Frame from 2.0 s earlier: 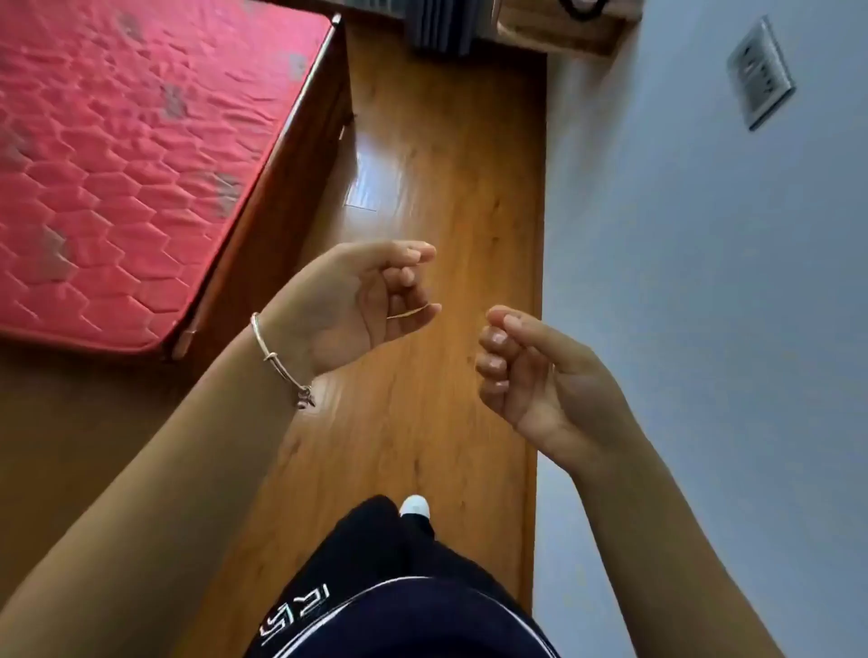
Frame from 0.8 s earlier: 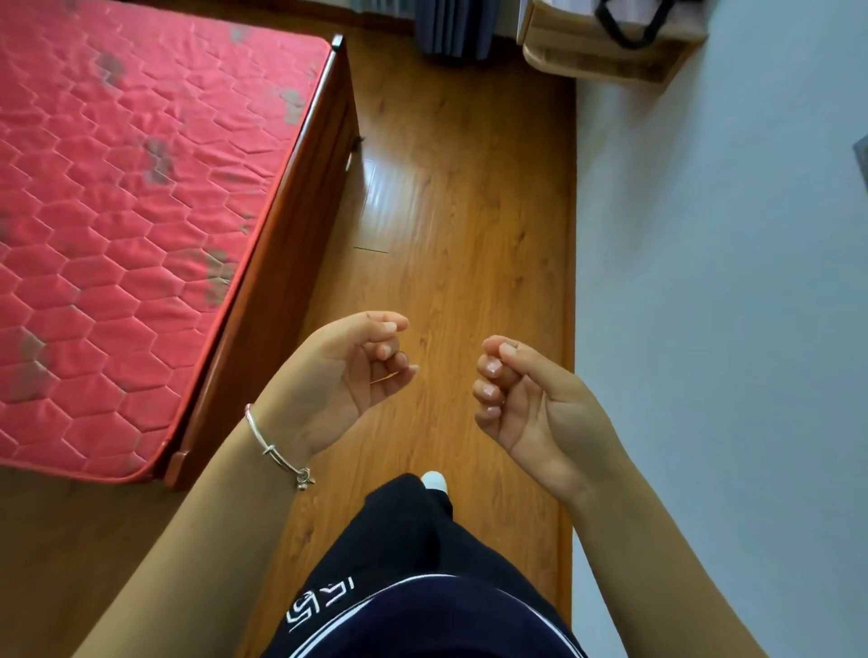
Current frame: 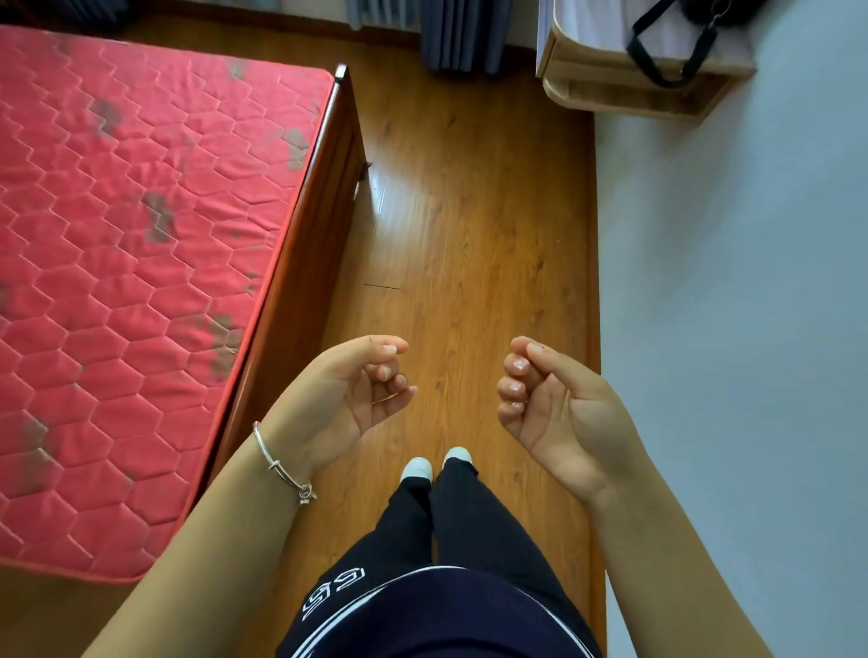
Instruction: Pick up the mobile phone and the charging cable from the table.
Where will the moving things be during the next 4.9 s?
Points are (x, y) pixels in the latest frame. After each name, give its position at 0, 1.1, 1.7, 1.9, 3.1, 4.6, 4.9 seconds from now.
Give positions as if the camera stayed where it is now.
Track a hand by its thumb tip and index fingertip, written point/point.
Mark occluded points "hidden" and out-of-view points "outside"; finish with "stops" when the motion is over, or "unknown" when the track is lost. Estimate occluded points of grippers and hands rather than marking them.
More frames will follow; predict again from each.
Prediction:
left hand: (396, 346)/(405, 341) (487, 68)/(490, 66) outside outside outside outside outside
right hand: (527, 350)/(515, 348) (578, 86)/(571, 81) outside outside outside outside outside

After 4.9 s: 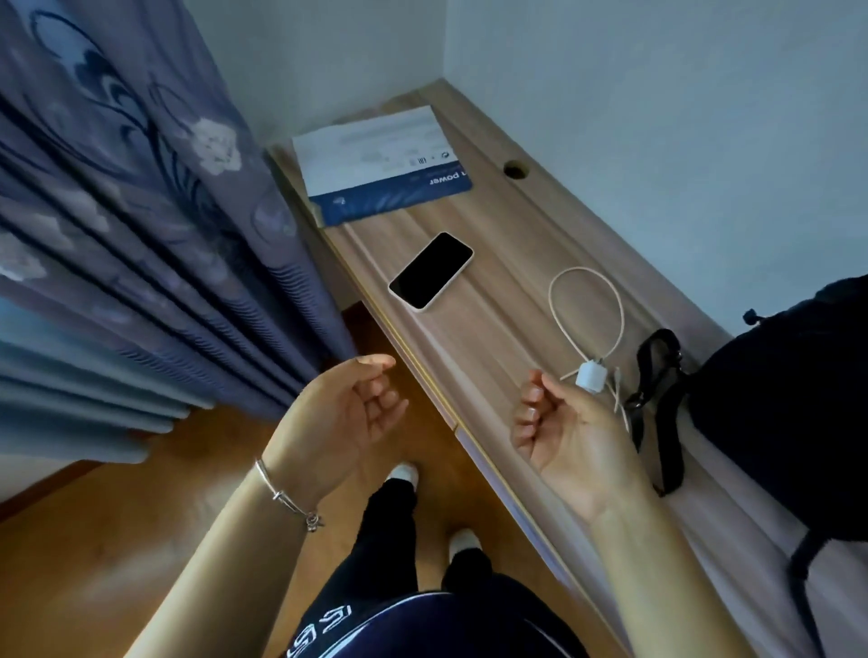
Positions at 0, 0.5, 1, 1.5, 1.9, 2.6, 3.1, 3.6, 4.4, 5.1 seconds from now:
white charger with cable: (591, 369) (591, 369) (591, 369) (591, 369) (591, 369) (573, 372) (572, 378) (571, 368) (548, 329) (552, 328)
left hand: (383, 363)/(390, 365) (405, 277)/(417, 276) (492, 251)/(500, 246) (535, 249)/(545, 245) (524, 248)/(533, 244) (502, 252)/(510, 247) (493, 246)/(501, 242) (468, 236)/(477, 234) (412, 251)/(419, 251) (419, 257)/(429, 257)
right hand: (537, 379)/(529, 378) (519, 324)/(511, 320) (599, 316)/(600, 307) (595, 359)/(611, 366) (562, 382)/(624, 393) (554, 383)/(586, 389) (553, 401)/(582, 390) (545, 377)/(570, 372) (525, 333)/(536, 335) (531, 332)/(541, 331)

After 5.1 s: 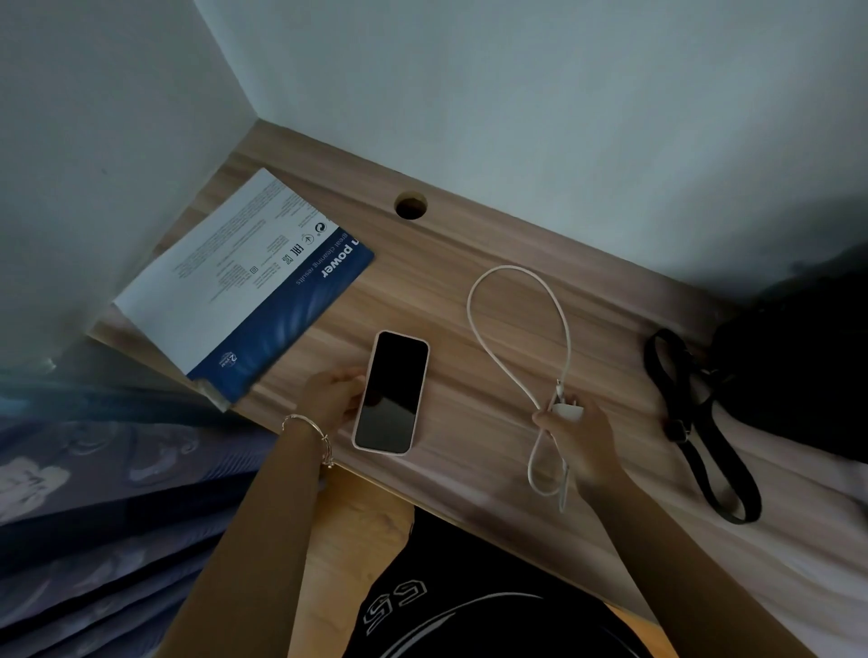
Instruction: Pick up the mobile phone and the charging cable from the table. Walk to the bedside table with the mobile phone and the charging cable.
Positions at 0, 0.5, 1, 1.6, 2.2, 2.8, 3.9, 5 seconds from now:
smartphone in a white case: (392, 392) (414, 387) (512, 401) (755, 650) outside outside outside outside
white charger with cable: (557, 403) (578, 404) (666, 479) outside outside outside outside outside
left hand: (364, 385)/(374, 373) (391, 379)/(400, 372) (486, 380)/(500, 374) (717, 586)/(739, 610) outside outside outside outside
right hand: (534, 414)/(544, 406) (552, 404)/(561, 400) (635, 462)/(640, 465) outside outside outside outside outside

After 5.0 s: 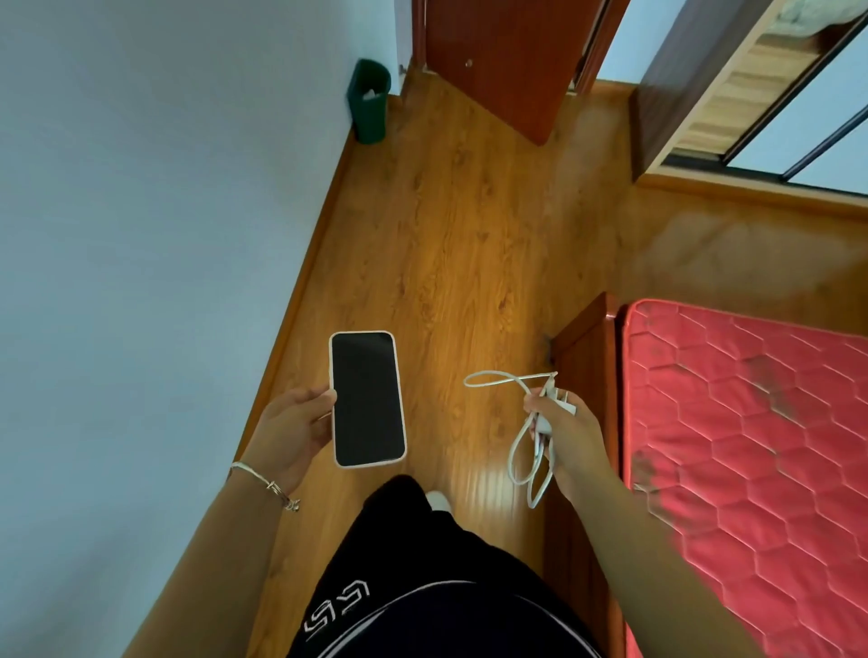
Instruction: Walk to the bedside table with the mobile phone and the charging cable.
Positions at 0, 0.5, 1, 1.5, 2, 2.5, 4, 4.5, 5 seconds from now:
smartphone in a white case: (368, 399) (409, 274) (462, 171) (477, 137) (467, 75) (501, 47) outside outside outside
white charger with cable: (541, 417) (556, 315) (573, 245) (580, 190) (564, 135) (582, 99) (680, 43) (770, 60) (841, 54)
left hand: (329, 385)/(343, 388) (376, 253)/(388, 261) (438, 155)/(447, 154) (450, 119)/(458, 114) (444, 61)/(449, 55) (489, 31)/(491, 39) outside unknown
right hand: (524, 401)/(532, 401) (544, 300)/(549, 301) (566, 233)/(573, 233) (569, 180)/(575, 179) (557, 129)/(563, 125) (576, 94)/(583, 89) (685, 39)/(687, 40) (778, 56)/(777, 60) (851, 52)/(853, 51)

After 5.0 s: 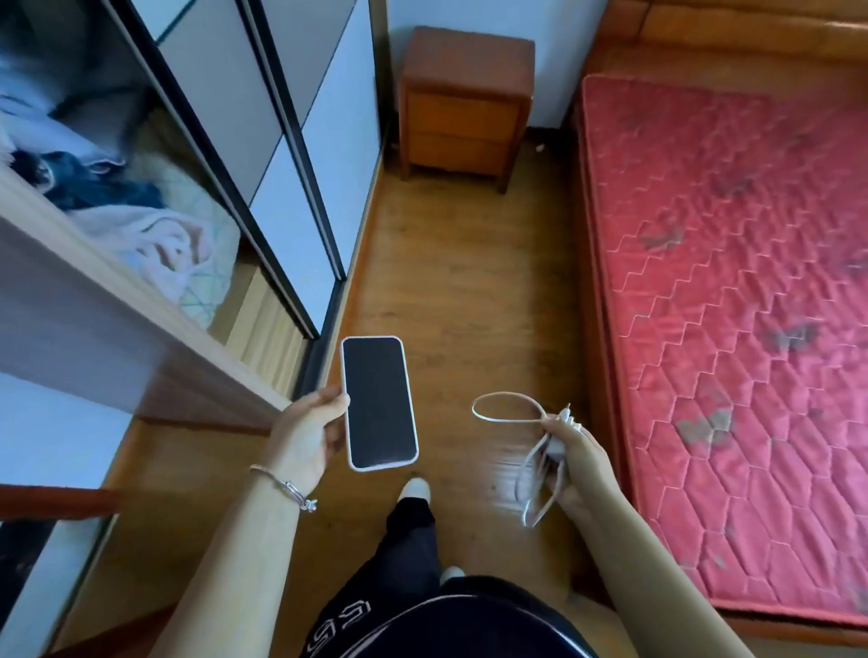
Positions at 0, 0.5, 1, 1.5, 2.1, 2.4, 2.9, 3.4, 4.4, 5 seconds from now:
smartphone in a white case: (378, 403) (400, 302) (432, 235) (416, 169) (449, 109) (473, 80) (450, 43) (450, 6) outside outside
white charger with cable: (548, 442) (539, 363) (562, 280) (537, 212) (545, 139) (564, 115) (542, 76) (535, 40) outside outside
left hand: (353, 405)/(362, 389) (373, 292)/(380, 291) (406, 230)/(409, 230) (391, 169)/(396, 172) (429, 106)/(431, 114) (452, 78)/(453, 86) (431, 43)/(434, 52) (433, 8)/(436, 12) outside outside
right hand: (539, 424)/(544, 424) (534, 344)/(537, 348) (555, 267)/(558, 269) (531, 202)/(535, 202) (541, 130)/(544, 130) (560, 106)/(563, 107) (538, 71)/(541, 69) (531, 34)/(533, 34) outside outside

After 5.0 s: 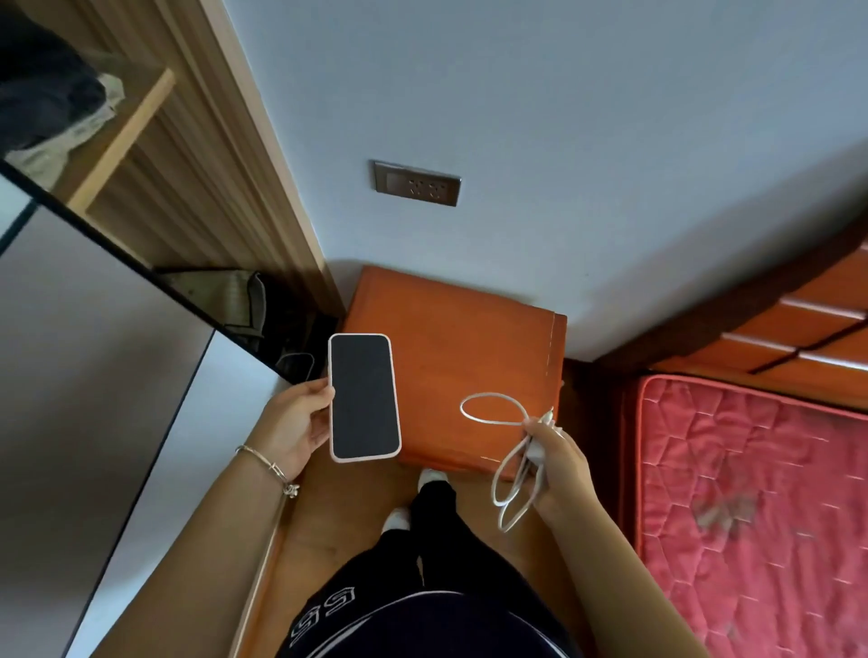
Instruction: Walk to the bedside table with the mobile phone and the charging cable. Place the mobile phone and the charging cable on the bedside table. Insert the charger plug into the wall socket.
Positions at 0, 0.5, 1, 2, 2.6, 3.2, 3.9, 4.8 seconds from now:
smartphone in a white case: (364, 397) (390, 337) (395, 325) (419, 355) (416, 365) stops
white charger with cable: (529, 446) (528, 380) (522, 360) (490, 346) (489, 362) (482, 366) (499, 345) (454, 278)
left hand: (332, 390)/(346, 378) (362, 332)/(369, 324) (371, 324)/(378, 314) (407, 356)/(409, 347) (399, 363)/(404, 358) (392, 366)/(401, 359) (412, 310)/(416, 306) (443, 251)/(442, 252)
right hand: (519, 425)/(523, 428) (517, 361)/(521, 365) (513, 340)/(517, 344) (484, 338)/(488, 337) (480, 357)/(484, 354) (471, 361)/(476, 358) (486, 334)/(491, 334) (430, 265)/(439, 272)

